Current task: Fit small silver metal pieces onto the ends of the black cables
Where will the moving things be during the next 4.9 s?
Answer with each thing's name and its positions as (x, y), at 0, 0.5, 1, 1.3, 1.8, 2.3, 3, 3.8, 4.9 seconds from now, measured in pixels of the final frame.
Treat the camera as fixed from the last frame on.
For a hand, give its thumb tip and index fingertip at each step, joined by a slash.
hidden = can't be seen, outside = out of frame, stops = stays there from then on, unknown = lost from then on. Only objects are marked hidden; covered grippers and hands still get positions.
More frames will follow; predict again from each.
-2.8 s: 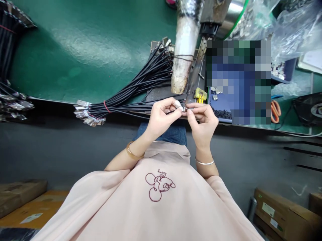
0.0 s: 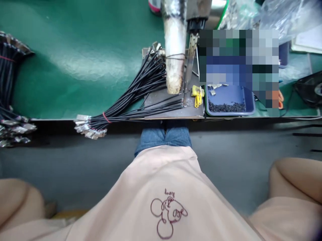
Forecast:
thin silver solder wire: hidden hidden hidden (210, 98) (233, 80) (218, 71) (192, 99) (188, 100) hidden

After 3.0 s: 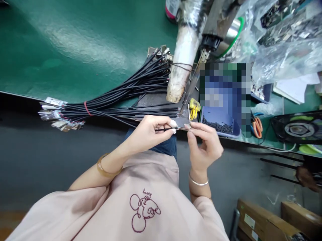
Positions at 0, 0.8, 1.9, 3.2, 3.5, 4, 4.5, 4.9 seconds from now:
small silver metal connector: (187, 127) (180, 125) (181, 126) (182, 117) stops
left hand: (175, 131)/(176, 133) (175, 131)/(175, 134) (176, 127)/(175, 130) (175, 121)/(174, 125) (175, 119)/(174, 124) (175, 121)/(174, 125) (174, 120)/(179, 121) (175, 119)/(178, 121)
right hand: (191, 133)/(190, 133) (181, 130)/(180, 129) (182, 133)/(183, 132) (180, 127)/(179, 132) (181, 125)/(179, 128) (181, 127)/(180, 131) (182, 124)/(181, 127) (181, 124)/(181, 128)

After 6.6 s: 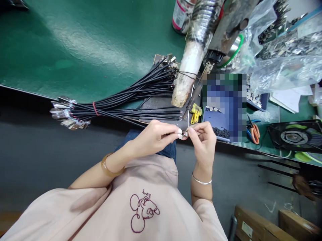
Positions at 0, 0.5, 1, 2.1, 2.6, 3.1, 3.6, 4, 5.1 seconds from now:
small silver metal connector: (185, 135) (183, 127) (182, 126) (183, 124) (182, 128) (182, 127) (185, 131) (185, 125) (183, 123)
thin silver solder wire: (188, 118) hidden hidden hidden hidden (198, 107) hidden hidden hidden
left hand: (180, 134)/(177, 142) (179, 135)/(176, 137) (171, 134)/(178, 129) (178, 130)/(176, 131) (176, 131)/(173, 132) (176, 132)/(173, 135) (179, 130)/(180, 132) (179, 126)/(178, 129) (177, 125)/(176, 126)
right hand: (188, 130)/(192, 133) (202, 136)/(202, 136) (180, 132)/(178, 136) (199, 130)/(199, 129) (185, 126)/(181, 131) (182, 127)/(182, 136) (193, 131)/(191, 128) (191, 129)/(192, 129) (185, 129)/(185, 131)

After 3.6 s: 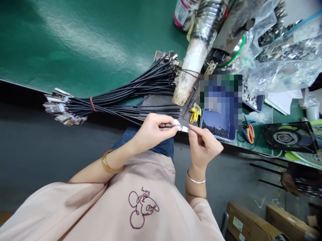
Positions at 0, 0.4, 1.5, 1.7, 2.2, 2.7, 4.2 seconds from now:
small silver metal connector: (185, 129) (185, 124) (183, 122) (183, 122) (183, 123) (182, 140) (182, 124)
left hand: (179, 128)/(180, 131) (179, 124)/(178, 127) (177, 123)/(176, 124) (177, 124)/(176, 125) (177, 124)/(176, 125) (175, 138)/(177, 141) (179, 128)/(177, 133)
right hand: (193, 130)/(191, 126) (191, 128)/(192, 128) (185, 127)/(185, 130) (185, 126)/(184, 129) (186, 127)/(185, 130) (228, 128)/(232, 126) (182, 129)/(180, 130)

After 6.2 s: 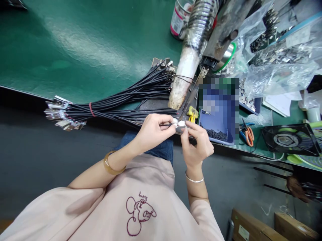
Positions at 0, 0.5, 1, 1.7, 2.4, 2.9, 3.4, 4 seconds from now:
small silver metal connector: (182, 124) (181, 124) (181, 122) (181, 121) (177, 126) (180, 122) (179, 125) (178, 132)
left hand: (175, 127)/(175, 131) (174, 125)/(175, 128) (174, 123)/(176, 126) (174, 124)/(176, 128) (174, 125)/(174, 128) (175, 125)/(175, 125) (173, 128)/(174, 128) (171, 134)/(170, 137)

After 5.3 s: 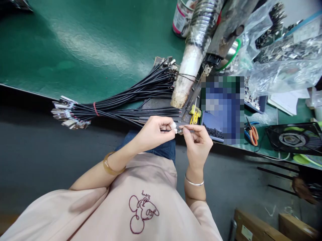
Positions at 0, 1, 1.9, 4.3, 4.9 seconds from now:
small silver metal connector: (180, 131) (181, 131) (184, 122) hidden (167, 147)
left hand: (174, 134)/(173, 136) (177, 132)/(177, 135) (178, 123)/(177, 128) unknown
right hand: (184, 128)/(184, 128) (185, 129)/(181, 128) (185, 125)/(186, 128) (211, 118)/(212, 119) (212, 122)/(213, 125)

